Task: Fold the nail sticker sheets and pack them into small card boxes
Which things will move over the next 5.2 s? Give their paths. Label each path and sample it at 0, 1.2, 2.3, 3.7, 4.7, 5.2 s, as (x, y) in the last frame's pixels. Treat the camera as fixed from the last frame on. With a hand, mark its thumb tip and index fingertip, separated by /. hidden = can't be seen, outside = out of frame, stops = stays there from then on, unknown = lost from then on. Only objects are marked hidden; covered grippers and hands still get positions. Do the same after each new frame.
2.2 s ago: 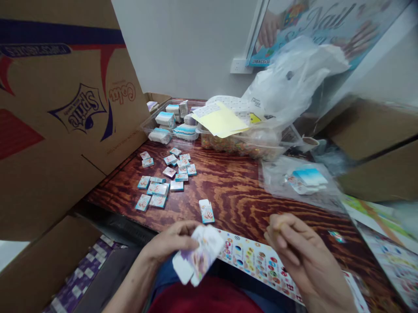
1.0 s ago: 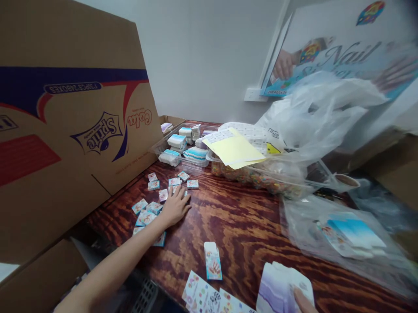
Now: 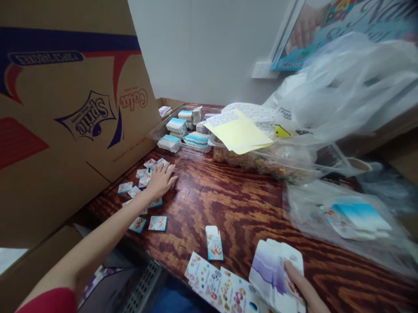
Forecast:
stack of flat purple and white card boxes: hidden (299, 275) (223, 260) (231, 267) (232, 304) (250, 294)
left hand: (176, 180)/(176, 169) (231, 233)/(235, 216) (211, 260)/(221, 249) (234, 270)/(218, 223) (228, 295)/(229, 238) (242, 287)/(237, 237)

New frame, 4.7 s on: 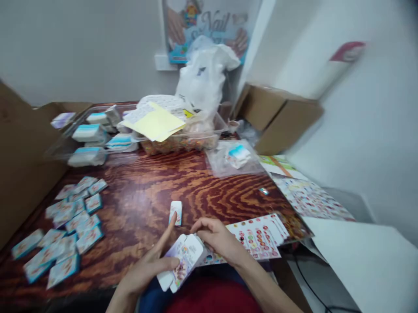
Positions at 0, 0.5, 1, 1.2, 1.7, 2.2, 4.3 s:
stack of flat purple and white card boxes: (181, 261) (182, 250) (177, 244) (179, 243) (168, 232) (167, 226) (258, 170)
left hand: (177, 257)/(174, 217) (186, 244)/(182, 211) (168, 239)/(165, 212) (171, 239)/(155, 215) (160, 232)/(160, 220) (153, 226)/(154, 222) (119, 138)/(118, 139)
right hand: (194, 234)/(192, 233) (210, 208)/(209, 203) (196, 215)/(187, 199) (189, 243)/(180, 209) (189, 256)/(179, 233) (182, 249)/(178, 250) (205, 143)/(202, 139)

